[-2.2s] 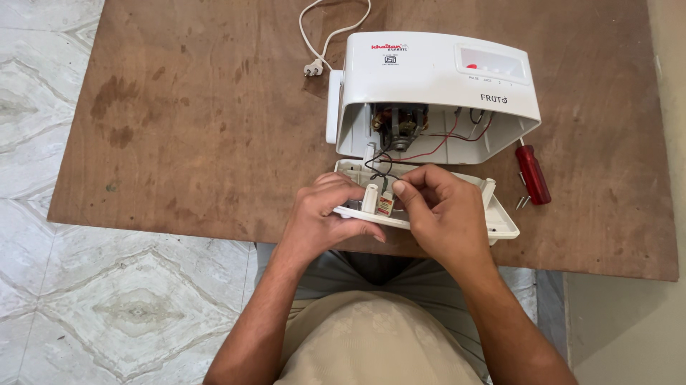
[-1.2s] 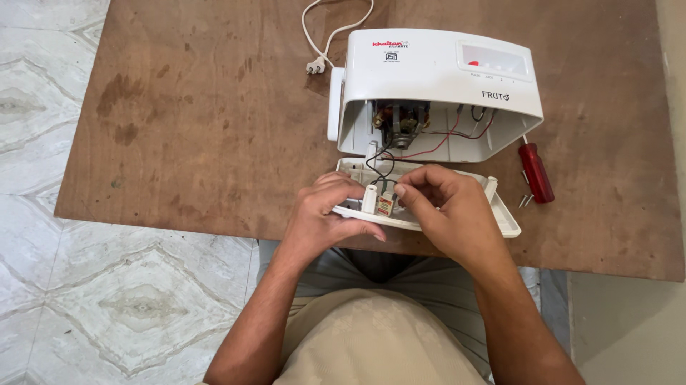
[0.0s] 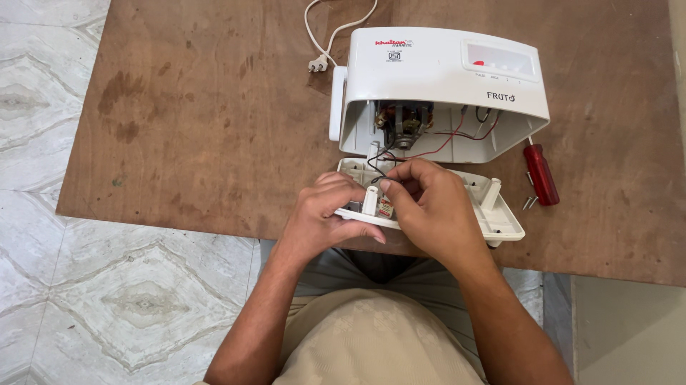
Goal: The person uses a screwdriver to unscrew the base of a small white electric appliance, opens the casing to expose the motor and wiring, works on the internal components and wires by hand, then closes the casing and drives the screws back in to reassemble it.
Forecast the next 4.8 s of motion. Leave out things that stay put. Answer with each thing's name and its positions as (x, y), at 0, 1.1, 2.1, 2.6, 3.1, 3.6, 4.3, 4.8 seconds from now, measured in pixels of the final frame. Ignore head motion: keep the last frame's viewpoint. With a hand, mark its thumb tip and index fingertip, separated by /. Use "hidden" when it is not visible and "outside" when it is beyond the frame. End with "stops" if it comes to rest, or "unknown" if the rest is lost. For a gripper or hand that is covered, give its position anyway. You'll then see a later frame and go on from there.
black wire with connector: (378, 166) (394, 168) (394, 169) (395, 170) (392, 171) (377, 164) (376, 169) (382, 165)
right hand: (386, 185)/(390, 181) (398, 194)/(402, 194) (402, 183)/(407, 185) (404, 189)/(404, 193) (399, 192)/(400, 195) (386, 181)/(386, 167) (384, 176)/(377, 164) (388, 152)/(386, 142)

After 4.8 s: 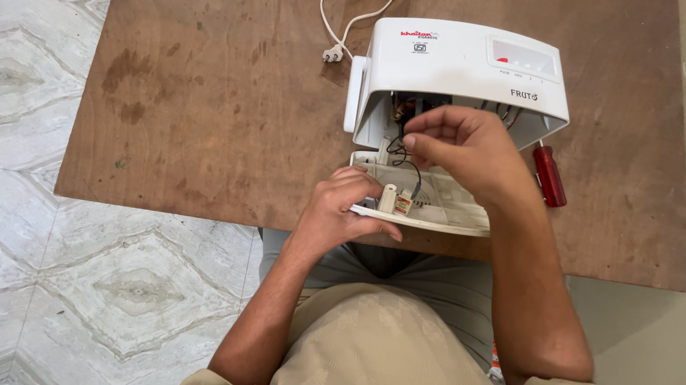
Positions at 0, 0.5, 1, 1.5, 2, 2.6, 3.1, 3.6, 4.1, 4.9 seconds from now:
right hand: (410, 142)/(407, 132) (383, 151)/(384, 146) (404, 170)/(398, 166) (409, 173)/(403, 146) (407, 178)/(402, 149) (403, 182)/(402, 149) (406, 177)/(409, 178) stops

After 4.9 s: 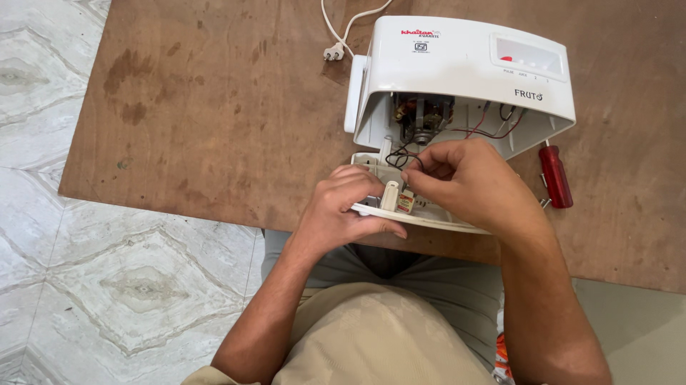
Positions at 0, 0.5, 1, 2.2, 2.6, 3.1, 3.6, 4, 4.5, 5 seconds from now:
white vented base cover: (439, 197) (442, 197) (446, 198) (458, 171) (460, 160) (461, 144) (456, 137) stops
left hand: (401, 234)/(384, 198) (404, 232)/(388, 197) (407, 222)/(383, 173) (384, 192)/(359, 154) (377, 170)/(362, 145) (374, 149)/(365, 126) (373, 138)/(364, 115) stops
right hand: (408, 176)/(413, 180) (428, 175)/(422, 162) (534, 205)/(557, 181) (512, 185)/(534, 174) (516, 168)/(533, 160) (521, 151)/(536, 146) (514, 155)/(536, 141) (512, 159)/(534, 145) (516, 158)/(544, 147) (520, 155)/(545, 141)

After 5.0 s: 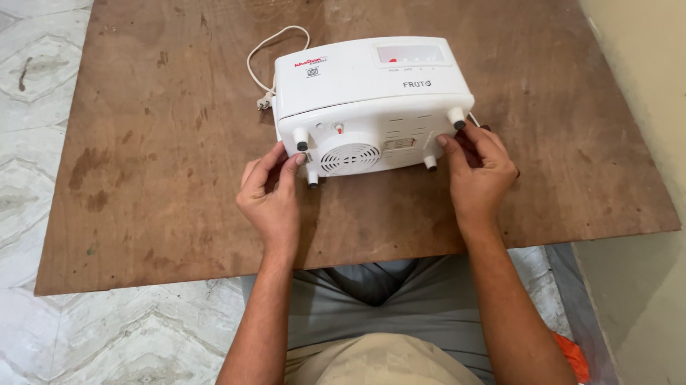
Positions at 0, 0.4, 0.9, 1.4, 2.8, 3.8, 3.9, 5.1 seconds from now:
white appliance body: (370, 77) (370, 77) (370, 77) (371, 77) (376, 134) (344, 160) (341, 158) (375, 150)
white vented base cover: (375, 137) (375, 137) (376, 138) (376, 137) (379, 148) (346, 175) (344, 173) (377, 151)
left hand: (297, 157)/(283, 142) (297, 156)/(282, 142) (298, 156)/(274, 123) (298, 155)/(275, 105) (294, 153)/(290, 122) (253, 173)/(276, 169) (252, 171)/(276, 169) (293, 152)/(301, 150)
right hand: (443, 138)/(460, 119) (445, 142)/(458, 121) (444, 140)/(456, 106) (446, 135)/(457, 108) (458, 120)/(443, 111) (422, 151)/(420, 136) (424, 141)/(418, 132) (472, 95)/(434, 110)

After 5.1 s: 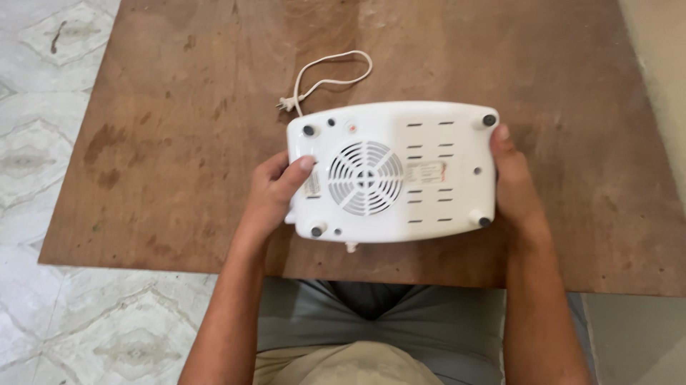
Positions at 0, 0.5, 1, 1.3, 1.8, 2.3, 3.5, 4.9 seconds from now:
white appliance body: (391, 171) (395, 174) (392, 171) (386, 172) (378, 178) stops
left hand: (306, 162)/(315, 158) (309, 165)/(315, 151) (308, 160)/(320, 154) (310, 159)/(313, 149) (429, 215)/(420, 164) (434, 222)/(392, 148) (430, 225)/(405, 171) (428, 223)/(406, 171)
right hand: (504, 128)/(460, 134) (503, 131)/(459, 126) (494, 136)/(458, 134) (470, 159)/(456, 142) (462, 162)/(451, 142) (593, 215)/(592, 204) (494, 215)/(495, 207) (483, 192)/(505, 172)

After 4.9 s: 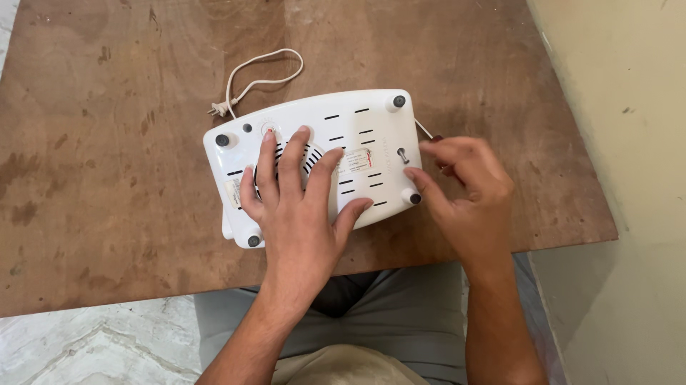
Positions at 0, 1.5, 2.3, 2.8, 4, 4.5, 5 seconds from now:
red-handled screwdriver: (437, 141) (496, 157) (491, 166) (464, 152) (450, 160) stops
right hand: (410, 167)/(425, 145) (496, 162)/(515, 150) (495, 187)/(553, 145) (461, 165)/(499, 134) (438, 179)/(480, 138) (451, 158)/(498, 134) (463, 166)/(486, 134)

